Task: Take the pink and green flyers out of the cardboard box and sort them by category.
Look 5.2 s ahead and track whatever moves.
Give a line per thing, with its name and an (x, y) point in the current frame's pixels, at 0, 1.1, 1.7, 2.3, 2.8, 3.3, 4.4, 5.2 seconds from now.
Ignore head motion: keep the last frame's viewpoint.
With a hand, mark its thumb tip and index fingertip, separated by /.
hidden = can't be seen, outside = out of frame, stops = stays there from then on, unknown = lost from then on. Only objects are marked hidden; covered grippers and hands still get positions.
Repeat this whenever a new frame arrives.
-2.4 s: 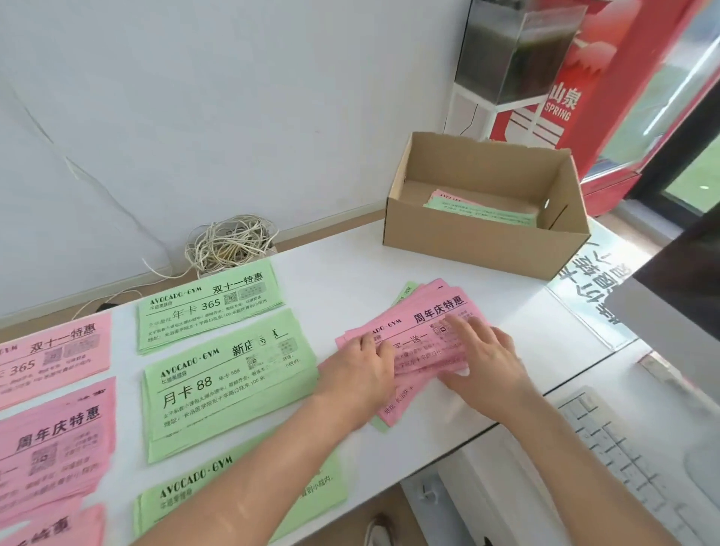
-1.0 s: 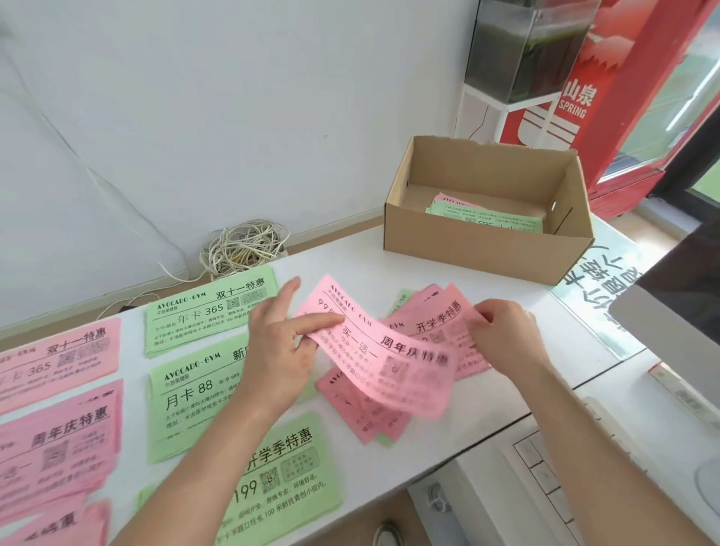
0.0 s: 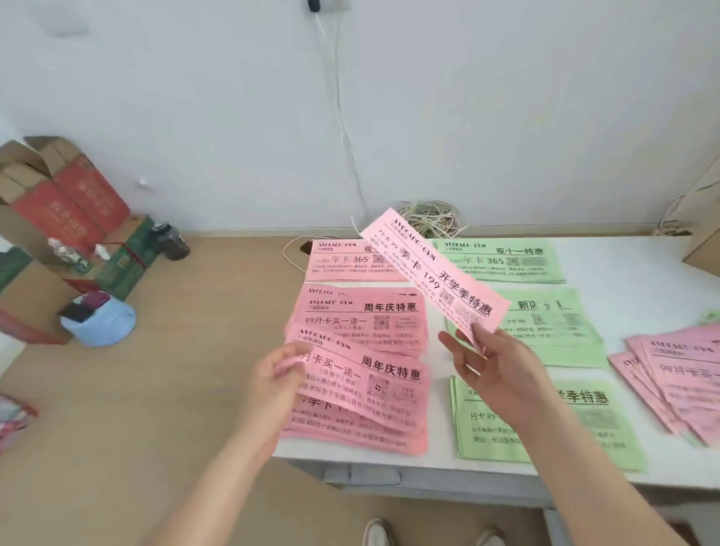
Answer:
pink anniversary flyer: (358, 377) (359, 327) stops
pink back-to-school flyer: (434, 274) (411, 321) (340, 398) (504, 370) stops
thick bunch of pink anniversary flyers: (686, 371) (686, 371) (686, 371) (686, 371) (686, 371) outside outside outside
left hand: (300, 369)/(315, 349) (306, 298)/(304, 289) (297, 386)/(291, 343) (357, 445)/(378, 357) (630, 379)/(620, 337) (708, 430)/outside (691, 349)/outside outside
right hand: (466, 332)/(461, 323) (471, 339)/(468, 338) (371, 448)/(375, 379) (391, 441)/(386, 379) (675, 405)/(684, 346) outside outside outside

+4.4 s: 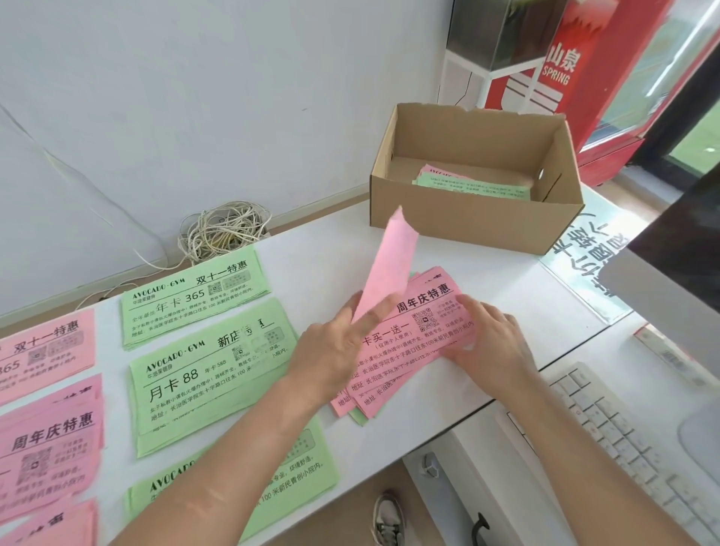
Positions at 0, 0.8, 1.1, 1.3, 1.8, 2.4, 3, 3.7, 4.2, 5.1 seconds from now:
thick bunch of pink anniversary flyers: (389, 276) (401, 272) (378, 261) (396, 305) (388, 267) (374, 274) (369, 271) (370, 271) (386, 286) (421, 331)
left hand: (356, 330)/(394, 285) (391, 338)/(398, 275) (345, 327)/(389, 279) (398, 368)/(397, 313) (355, 329)/(385, 271) (407, 368)/(384, 303) (346, 319)/(360, 279) (341, 324)/(355, 292) (394, 337)/(361, 264) (406, 392)/(416, 351)
right hand: (443, 347)/(459, 292) (451, 271)/(461, 262) (448, 324)/(458, 281) (450, 321)/(450, 284) (443, 269)/(463, 256) (454, 306)/(455, 275) (455, 299)/(464, 270) (459, 291)/(459, 297) (449, 281)/(437, 282) (467, 261)/(452, 307)

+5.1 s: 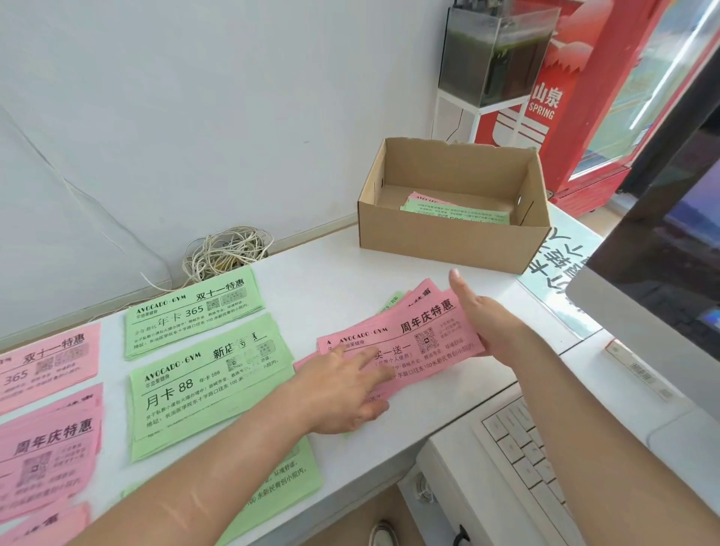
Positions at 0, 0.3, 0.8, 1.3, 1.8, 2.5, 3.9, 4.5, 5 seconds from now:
thick bunch of pink anniversary flyers: (403, 343) (404, 328) (311, 335) (31, 455) (31, 529) (47, 448) (21, 462) stops
left hand: (386, 401)/(398, 362) (369, 370)/(372, 325) (235, 360)/(241, 344) outside outside outside outside (261, 420)/(273, 402) (346, 404)/(345, 359)
right hand: (442, 277)/(431, 321) (470, 311)/(447, 303) (387, 329)/(368, 281) (90, 433)/outside (67, 498)/(25, 492) (42, 444)/(44, 384) outside (312, 405)/(313, 355) (392, 395)/(401, 337)

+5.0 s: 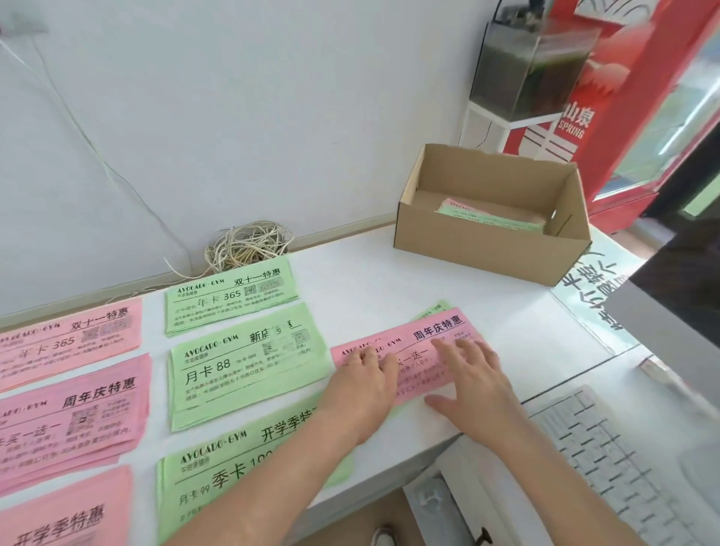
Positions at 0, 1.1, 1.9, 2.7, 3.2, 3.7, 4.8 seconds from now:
thin bunch of pink anniversary flyers: (411, 355) (407, 320) (414, 325) (323, 320) (147, 391) (136, 452) (130, 419)
left hand: (378, 397)/(379, 353) (398, 347)/(373, 363) (398, 370)/(410, 322) (265, 337)/(308, 303) outside/(55, 403) outside outside
right hand: (425, 392)/(435, 336) (473, 323)/(478, 312) (469, 311)/(471, 286) (366, 283)/(349, 305) (178, 304)/(156, 366) (86, 439)/(85, 423) (114, 370)/(95, 380)

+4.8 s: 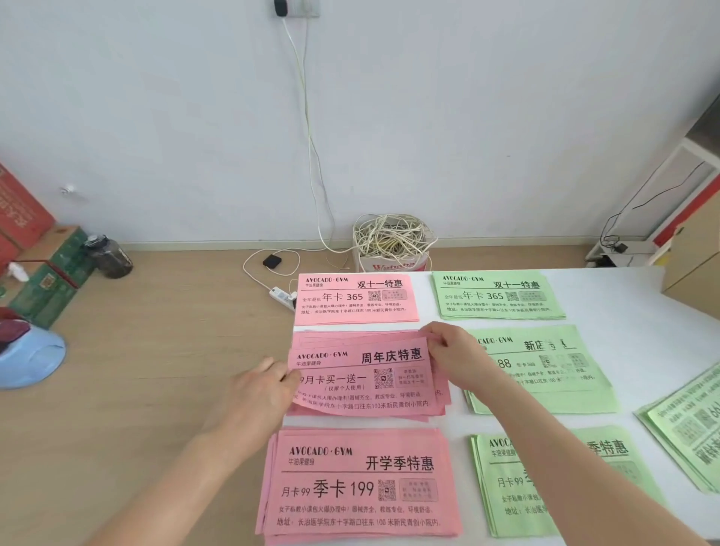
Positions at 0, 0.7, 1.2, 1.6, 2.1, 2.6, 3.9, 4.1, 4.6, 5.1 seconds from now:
thin bunch of pink anniversary flyers: (364, 375) (364, 372) (327, 356) stops
bunch of green back-to-school flyers: (689, 426) (689, 426) (689, 426) (689, 426) (719, 436) (707, 416) (719, 429) outside outside outside
left hand: (256, 429)/(282, 396) (359, 405)/(353, 366) (485, 384)/(491, 382) (716, 458)/(719, 449) outside outside outside outside outside outside
right hand: (434, 340)/(413, 343) (429, 365)/(426, 334) (615, 427)/(637, 348) (691, 462)/outside outside outside outside outside outside outside

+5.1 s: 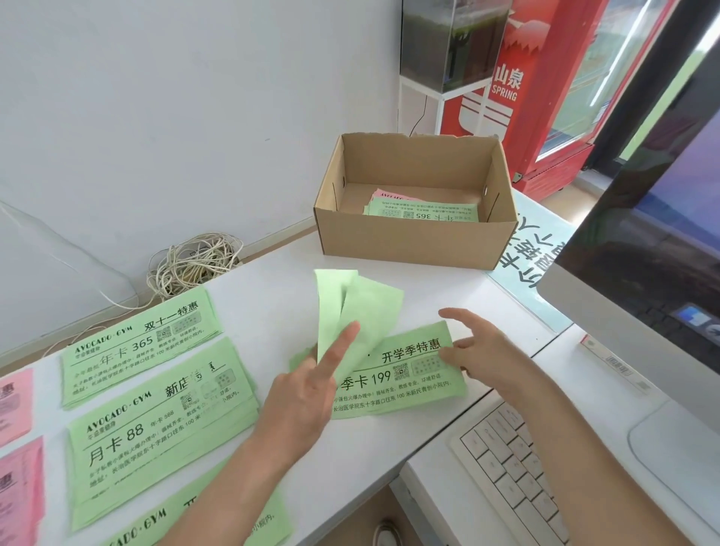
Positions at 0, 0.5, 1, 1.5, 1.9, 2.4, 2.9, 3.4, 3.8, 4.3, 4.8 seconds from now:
bunch of green back-to-school flyers: (380, 362) (377, 353) (369, 356) (377, 376) (379, 380) (289, 393) outside outside outside outside outside
left hand: (331, 371)/(349, 320) (360, 389)/(353, 372) (335, 355)/(326, 361) (378, 427)/(409, 392) (359, 404)/(354, 404) (208, 420)/(176, 370) outside outside/(158, 512) outside/(163, 513) outside/(163, 539) (178, 425)/(207, 419)
right hand: (439, 350)/(435, 315) (421, 325)/(441, 313) (443, 330)/(441, 318) (462, 285)/(446, 305) (447, 359)/(417, 332) (390, 353)/(349, 324) (274, 526)/(218, 506) (241, 504)/(220, 440) outside/(201, 488) outside/(226, 492) (363, 318)/(353, 296)

